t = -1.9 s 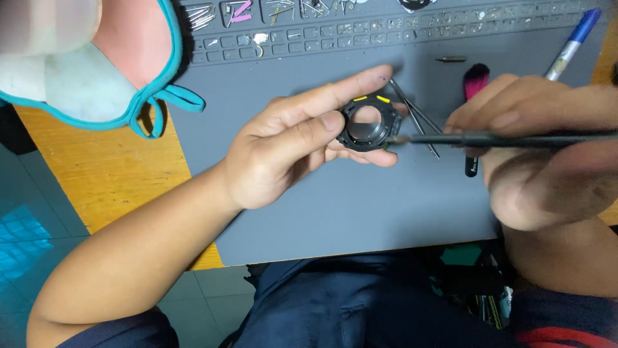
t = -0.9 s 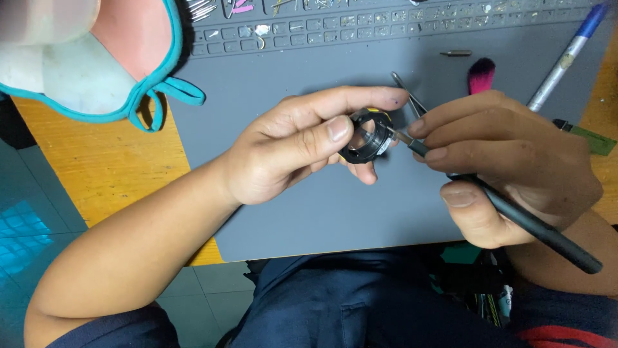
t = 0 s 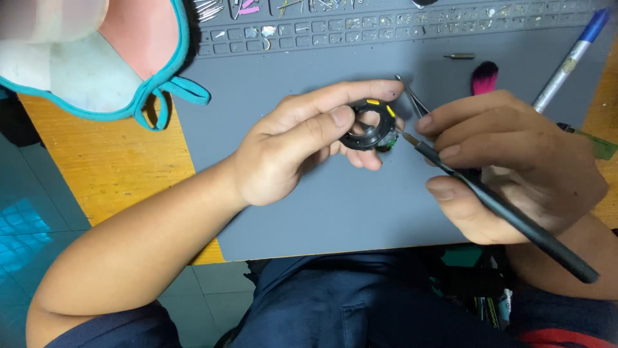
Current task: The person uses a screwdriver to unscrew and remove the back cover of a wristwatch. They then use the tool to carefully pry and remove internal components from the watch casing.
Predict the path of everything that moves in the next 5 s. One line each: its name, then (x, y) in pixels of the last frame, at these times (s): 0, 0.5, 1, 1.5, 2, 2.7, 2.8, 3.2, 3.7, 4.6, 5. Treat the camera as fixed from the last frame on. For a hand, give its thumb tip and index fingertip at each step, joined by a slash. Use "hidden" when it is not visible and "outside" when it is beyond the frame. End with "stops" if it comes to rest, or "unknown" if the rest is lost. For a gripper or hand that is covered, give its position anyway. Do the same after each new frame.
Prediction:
black round watch case: (368, 124) (361, 136) (360, 135) (358, 136) (359, 133) (357, 134) (357, 133) (357, 132) (356, 132) (359, 149) (358, 177)
dark grey precision screwdriver: (499, 205) (459, 198) (451, 196) (447, 197) (441, 195) (439, 196) (437, 194) (438, 194) (430, 195) (495, 169) (436, 184)
small yellow watch button: (373, 102) (371, 112) (370, 111) (371, 111) (371, 108) (372, 108) (371, 108) (372, 106) (371, 105) (374, 124) (378, 156)
small yellow watch button: (390, 111) (386, 125) (384, 124) hidden hidden hidden hidden hidden (382, 120) (384, 143) (380, 160)
left hand: (350, 114)/(395, 88) (366, 137)/(392, 101) (368, 138)/(391, 106) (368, 137)/(390, 105) (368, 137)/(390, 103) (365, 136)/(390, 104) (365, 135)/(391, 104) (365, 135)/(390, 100) (365, 132)/(392, 98) (365, 145)/(395, 136) (367, 177)/(388, 184)
right hand: (436, 182)/(448, 158) (387, 163)/(404, 155) (388, 163)/(399, 154) (384, 162)/(396, 157) (384, 159)/(394, 156) (383, 161)/(394, 157) (381, 159)/(395, 157) (384, 161)/(393, 156) (375, 158)/(391, 157) (452, 180)/(420, 136) (387, 169)/(391, 177)

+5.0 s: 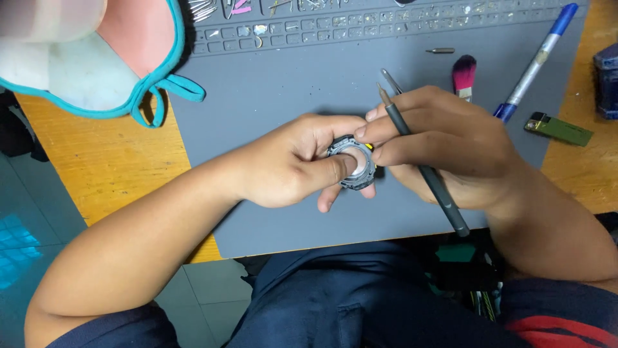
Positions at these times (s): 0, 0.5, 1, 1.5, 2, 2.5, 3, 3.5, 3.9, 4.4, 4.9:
black round watch case: (351, 161) (345, 170) (340, 183) (336, 194) (334, 197) (334, 126) (337, 119) (336, 120) (337, 122) stops
dark grey precision screwdriver: (423, 162) (431, 158) (428, 163) (350, 52) (440, 53) (464, 168) (441, 165) (435, 170) (433, 171) stops
small yellow watch button: (369, 146) (366, 144) (353, 105) (339, 65) (325, 22) stops
small yellow watch button: (366, 150) (361, 179) (355, 210) (348, 215) (341, 220) (337, 111) (343, 93) stops
left hand: (359, 161)/(379, 168) (357, 172)/(381, 169) (349, 184)/(380, 180) (343, 194)/(367, 203) (343, 195)/(359, 203) (345, 118)/(356, 110) (349, 113)/(369, 100) stops
right hand: (378, 152)/(381, 158) (371, 157)/(378, 155) (365, 158)/(374, 147) (311, 24)/(314, 26) (400, 7)/(408, 17) (419, 145)/(416, 113) (381, 144)/(380, 128) (380, 138)/(374, 133) (378, 140)/(375, 136) (372, 136)/(374, 134) (371, 138)/(378, 133)

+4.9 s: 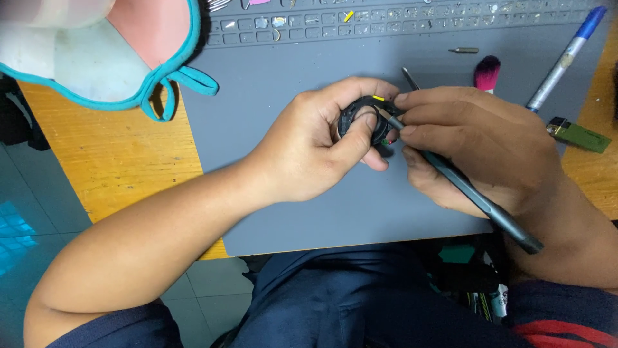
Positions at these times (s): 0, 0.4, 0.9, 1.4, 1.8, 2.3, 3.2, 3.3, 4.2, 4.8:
black round watch case: (366, 121) (366, 121) (368, 121) (360, 119) (364, 126) (287, 66) (268, 52) (272, 58) (300, 71) (336, 104)
dark grey precision screwdriver: (460, 180) (459, 183) (447, 191) (435, 196) (465, 103) (399, 89) (403, 71) (454, 90) (512, 156) (447, 164)
small yellow watch button: (379, 98) (379, 99) (381, 98) (375, 95) (367, 91) (356, 86) (339, 32) stops
small yellow watch button: hidden hidden hidden hidden hidden hidden hidden hidden (308, 39) (352, 82)
left hand: (375, 116)/(398, 102) (372, 116)/(400, 103) (374, 118)/(398, 96) (369, 113)/(394, 97) (372, 119)/(399, 98) (293, 47)/(310, 29) (272, 44)/(269, 19) (278, 46)/(266, 29) (316, 61)/(302, 38) (345, 93)/(372, 82)
right hand: (396, 140)/(406, 136) (397, 141)/(406, 138) (391, 144)/(407, 142) (388, 156)/(390, 151) (420, 99)/(418, 85) (368, 93)/(370, 99) (371, 44)/(385, 50) (401, 59)/(417, 59) (447, 141)/(426, 69) (398, 150)/(391, 117)

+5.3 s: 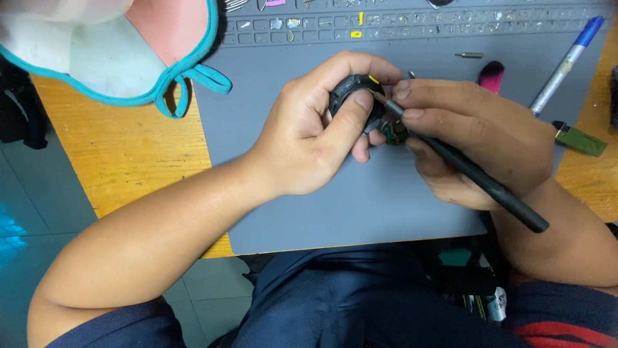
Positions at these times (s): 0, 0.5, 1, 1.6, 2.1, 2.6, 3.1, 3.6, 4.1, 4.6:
black round watch case: (357, 102) (358, 102) (358, 102) (358, 105) (366, 124) (364, 125) (352, 131) (347, 144) (369, 147) (356, 137)
dark grey precision screwdriver: (460, 161) (460, 163) (453, 164) (440, 183) (432, 123) (421, 123) (412, 131) (407, 148) (456, 81) (393, 48)
small yellow watch button: (374, 79) (375, 79) (374, 78) (375, 83) (388, 105) (385, 113) (383, 122) (404, 83) (421, 51) (364, 23)
small yellow watch button: hidden hidden hidden hidden hidden hidden (373, 144) (364, 161) hidden hidden
left hand: (367, 90)/(393, 84) (368, 92)/(393, 83) (367, 90)/(394, 79) (368, 94)/(396, 82) (382, 117)/(399, 120) (375, 128)/(396, 137) (343, 147)/(396, 143) (333, 160)/(397, 153) (368, 151)/(407, 147) (348, 149)/(386, 136)
right hand: (412, 139)/(407, 115) (409, 138)/(406, 118) (407, 139)/(404, 118) (388, 147)/(399, 128) (400, 110)/(400, 111) (399, 102)/(391, 121) (401, 132)/(387, 131) (395, 144)/(374, 146) (424, 46)/(450, 37) (379, 25)/(377, 29)

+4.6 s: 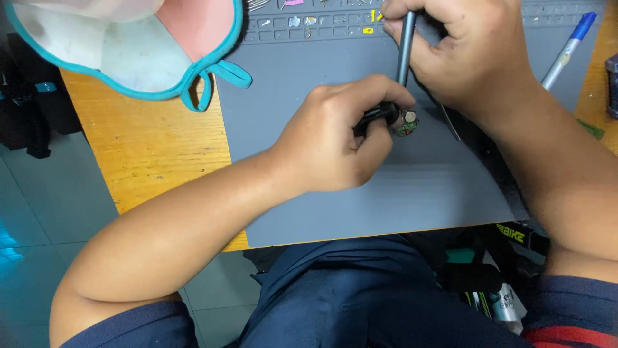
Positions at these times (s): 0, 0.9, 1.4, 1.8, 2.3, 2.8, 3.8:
black round watch case: (377, 118) (389, 92) (388, 87) (391, 89) (391, 93) (393, 90) (390, 112)
dark grey precision screwdriver: (407, 39) (496, 132) (487, 137) (488, 139) (483, 146) (452, 158) (465, 103)
small yellow watch button: hidden (396, 82) (399, 80) (399, 81) (400, 82) (400, 77) (409, 104)
left hand: (369, 130)/(406, 115) (402, 82)/(416, 73) (401, 75)/(418, 73) (403, 81)/(421, 76) (401, 87)/(420, 77) (401, 87)/(420, 66) (397, 110)/(430, 103)
right hand: (393, 18)/(391, 21) (437, 113)/(434, 103) (430, 124)/(429, 111) (429, 120)/(430, 108) (428, 122)/(430, 109) (416, 113)/(420, 105) (420, 108)/(426, 106)

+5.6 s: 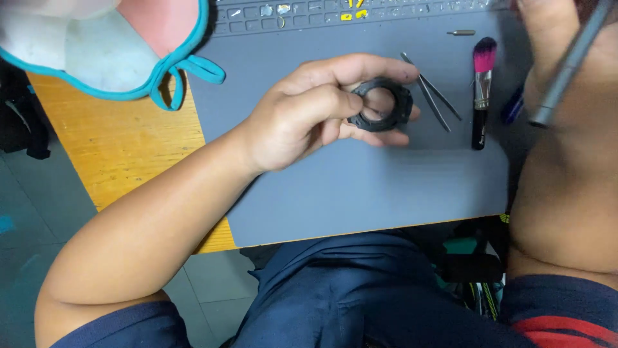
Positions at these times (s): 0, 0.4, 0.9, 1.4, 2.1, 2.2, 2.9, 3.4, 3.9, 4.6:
black round watch case: (380, 104) (390, 87) (397, 95) (400, 92) (397, 72) (397, 72) (396, 72) (397, 74) (396, 75) (397, 79)
dark grey precision screwdriver: (577, 53) (493, 88) (496, 95) (511, 105) (520, 142) (529, 148) (517, 153) (512, 154) (515, 155) (517, 151)
left hand: (360, 104)/(411, 74) (376, 112)/(407, 40) (388, 106)/(410, 60) (390, 117)/(412, 57) (384, 96)/(404, 30) (384, 95)/(403, 26) (393, 119)/(397, 32) (399, 116)/(400, 30) (402, 114)/(402, 33) (393, 100)/(403, 42)
right hand: outside/(513, 5) (424, 107)/(473, 84) (419, 105)/(461, 105) (422, 116)/(460, 109) (470, 137)/(462, 105) (484, 144)/(462, 121) (466, 155)/(461, 126) (456, 151)/(451, 127) (459, 143)/(445, 131) (435, 139)/(441, 122)

